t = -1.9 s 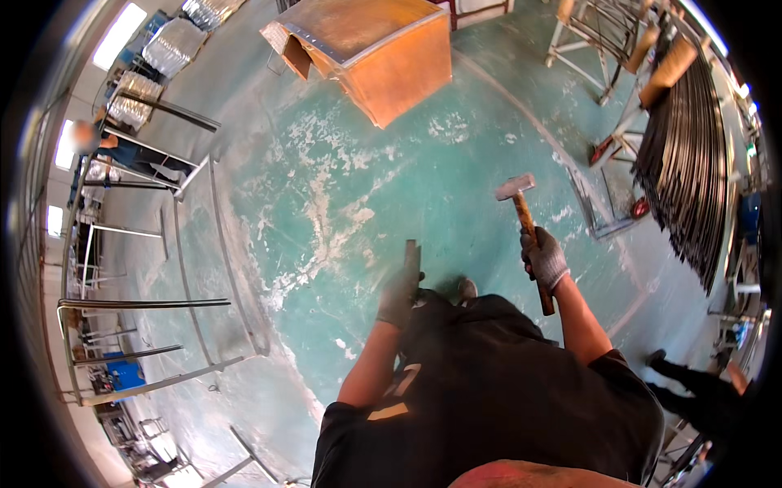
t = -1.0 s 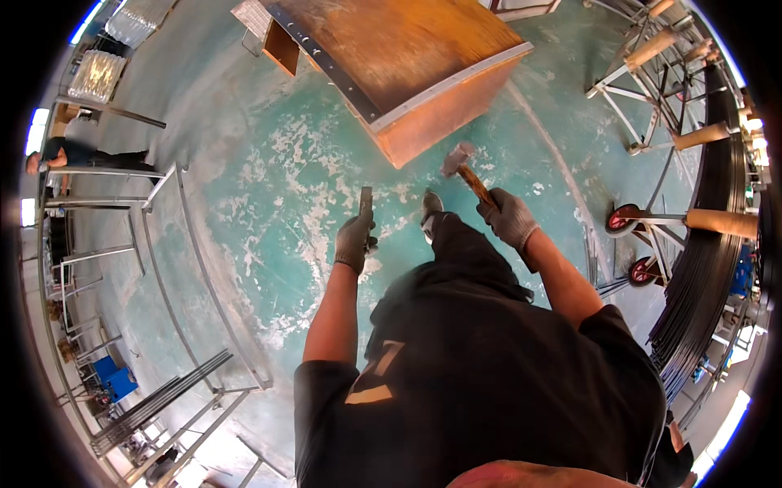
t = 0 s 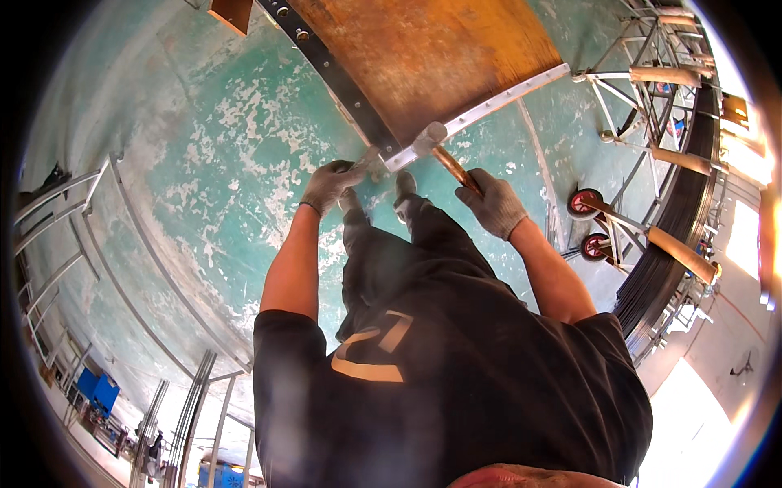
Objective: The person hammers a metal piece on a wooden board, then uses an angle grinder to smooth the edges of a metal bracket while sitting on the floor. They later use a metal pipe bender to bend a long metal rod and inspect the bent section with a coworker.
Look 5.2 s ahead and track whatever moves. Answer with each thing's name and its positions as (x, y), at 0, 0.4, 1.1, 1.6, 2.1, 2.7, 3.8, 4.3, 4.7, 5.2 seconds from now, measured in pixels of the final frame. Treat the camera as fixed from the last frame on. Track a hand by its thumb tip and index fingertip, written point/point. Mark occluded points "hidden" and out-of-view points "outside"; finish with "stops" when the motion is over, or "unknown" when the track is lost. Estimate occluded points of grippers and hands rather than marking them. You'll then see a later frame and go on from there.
hammer with wooden handle: (447, 160) (415, 148) (406, 160) (405, 157) (403, 164) (418, 151) (421, 128) (430, 141) (421, 145) (409, 142)
dark flat metal bracket plate: (363, 163) (369, 157) (366, 162) (367, 161) (365, 161) (372, 161) (380, 203) (413, 225) (419, 241) (372, 239)
left hand: (362, 169)/(357, 166) (366, 169)/(360, 168) (371, 162)/(361, 167) (367, 165)/(361, 169) (366, 167)/(360, 170) (364, 168)/(360, 173) (337, 208)/(393, 185) (375, 241)/(416, 196) (363, 265)/(421, 206) (326, 265)/(378, 213)
right hand: (460, 191)/(469, 183) (431, 177)/(440, 165) (421, 181)/(437, 179) (422, 178)/(436, 174) (418, 185)/(435, 182) (427, 174)/(443, 171) (413, 183)/(425, 165) (426, 194)/(434, 176) (423, 202)/(425, 182) (393, 182)/(406, 181)

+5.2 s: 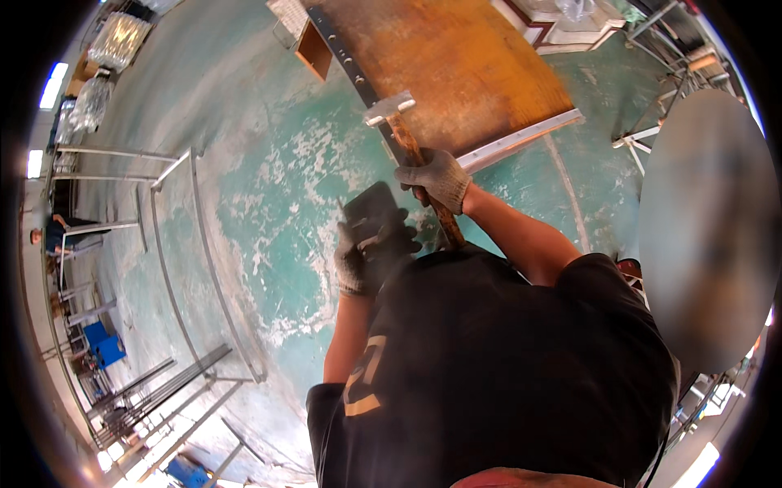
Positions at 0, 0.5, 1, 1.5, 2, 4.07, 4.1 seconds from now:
hammer with wooden handle: (411, 146) (440, 170) (361, 241) (355, 272) (328, 307) outside outside
dark flat metal bracket plate: (375, 217) (332, 259) (316, 341) (297, 436) (279, 461) (217, 485) (215, 483)
left hand: (333, 222)/(386, 203) (308, 268)/(337, 239) (305, 358)/(310, 322) (298, 454)/(290, 425) (281, 476)/(275, 452) outside/(220, 481) outside/(218, 480)
right hand: (396, 174)/(408, 178) (429, 187)/(443, 191) (372, 259)/(377, 251) (364, 286)/(369, 281) (335, 318)/(331, 308) outside outside

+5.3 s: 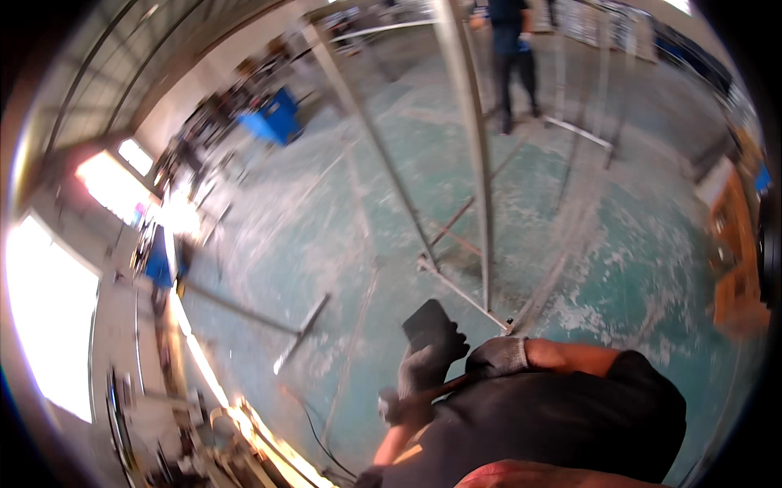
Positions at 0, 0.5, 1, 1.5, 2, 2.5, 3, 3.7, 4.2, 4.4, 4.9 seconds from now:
hammer with wooden handle: (424, 394) (378, 424) (313, 395) (248, 388) (204, 415) (172, 421) (124, 438) (123, 476) stops
dark flat metal bracket plate: (430, 328) (359, 390) (320, 442) (254, 439) (229, 459) (240, 473) (207, 468) outside (192, 482) (183, 472) (168, 455)
left hand: (448, 353)/(448, 332) (356, 399)/(365, 381) (318, 447)/(322, 431) (254, 443)/(256, 430) (228, 463)/(229, 457) (239, 476)/(240, 471) (205, 469)/(208, 465) outside (191, 478)/(191, 477) (182, 473)/(185, 469) (163, 463)/(169, 460)
right hand: (470, 379)/(469, 374) (412, 418)/(416, 399) (347, 400)/(351, 388) (273, 387)/(277, 378) (221, 415)/(226, 408) (184, 420)/(187, 415) (134, 437)/(137, 436) (124, 477)/(125, 477) (129, 462)/(131, 463) (158, 458)/(160, 458) (168, 449)/(171, 451)

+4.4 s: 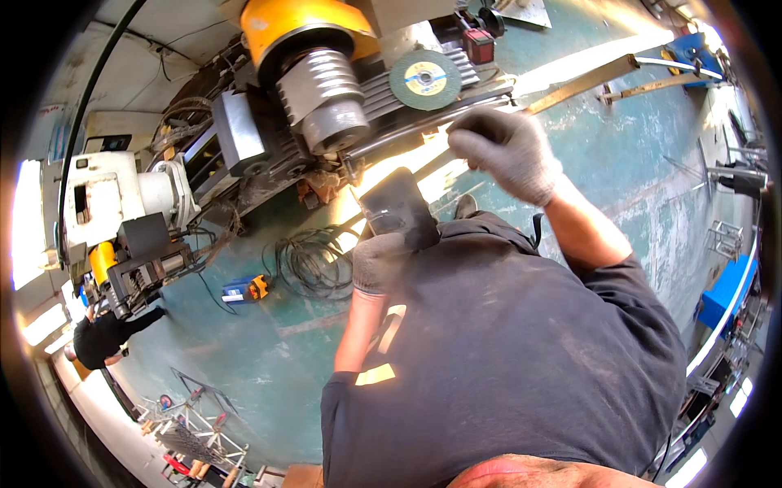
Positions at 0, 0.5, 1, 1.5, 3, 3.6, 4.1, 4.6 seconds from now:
dark flat metal bracket plate: (398, 209) (464, 179) (498, 168) (514, 180) (512, 334) (447, 287) (436, 246) (441, 196)
red and black cordless angle grinder: (474, 38) (474, 38) (474, 38) (474, 38) (474, 38) (474, 38) (474, 38) (447, 18)
left hand: (396, 240)/(411, 201) (431, 196)/(445, 171) (507, 204)/(490, 170) (466, 157)/(506, 162) (499, 348)/(505, 345) (444, 306)/(446, 297) (443, 241)/(446, 243) (447, 210)/(455, 218)
right hand: (454, 138)/(450, 134) (485, 167)/(475, 157) (508, 161)/(494, 156) (537, 176)/(527, 168) (528, 340)/(522, 338) (524, 243)/(518, 241) (482, 42)/(488, 41) (452, 32)/(453, 31)

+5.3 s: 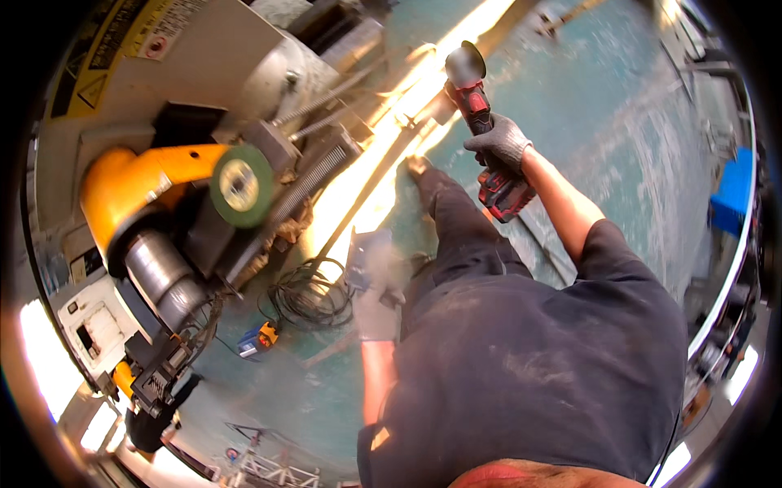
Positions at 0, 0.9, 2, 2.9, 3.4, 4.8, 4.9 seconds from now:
dark flat metal bracket plate: (370, 257) (464, 326) (507, 283) (531, 267) (548, 260) (563, 258) (562, 257)
red and black cordless angle grinder: (481, 126) (557, 321) (551, 308) (564, 307) stops
left hand: (377, 272)/(380, 269) (463, 331)/(466, 336) (505, 290)/(505, 290) (532, 271)/(533, 275) (551, 264)/(551, 265) (558, 263)/(562, 256) (555, 264)/(560, 257)
right hand: (467, 145)/(477, 135) (551, 327)/(550, 315) (543, 315)/(545, 311) (557, 311)/(559, 311) (554, 305)/(556, 302) stops

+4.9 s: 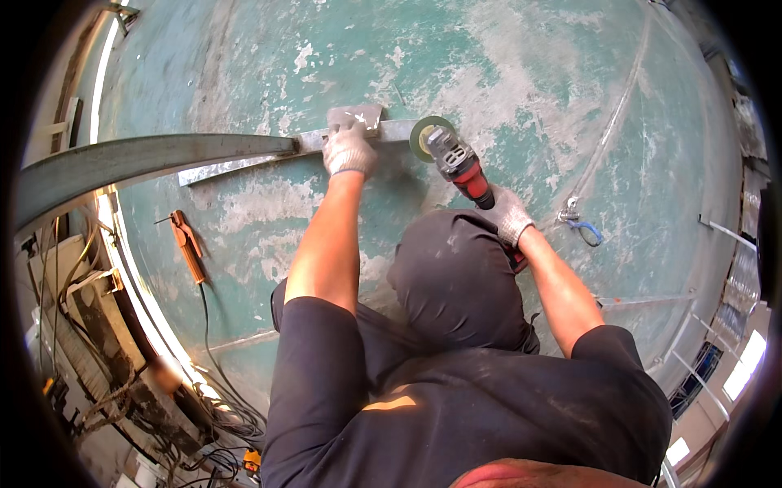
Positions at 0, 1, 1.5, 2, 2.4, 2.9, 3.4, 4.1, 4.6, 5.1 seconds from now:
red and black cordless angle grinder: (474, 184) (456, 163) (413, 139) (408, 134) (407, 135) (408, 138) (417, 130) (424, 123) (399, 141) (404, 135)
left hand: (363, 145)/(362, 124) (308, 181)/(303, 163) (307, 245)/(304, 232) (301, 253)/(299, 239) (301, 251)/(300, 239) (303, 248)/(302, 237) (246, 218)/(241, 207) (188, 122)/(168, 127) (183, 116)/(163, 119) (181, 116)/(163, 113)
right hand: (467, 210)/(478, 194) (453, 193)/(465, 178) (410, 166)/(431, 161) (400, 159)/(417, 152) (402, 162)/(418, 154) (408, 164)/(424, 158) (416, 156)/(436, 153) (424, 151)/(448, 145) (397, 168)/(412, 153) (406, 165)/(428, 159)

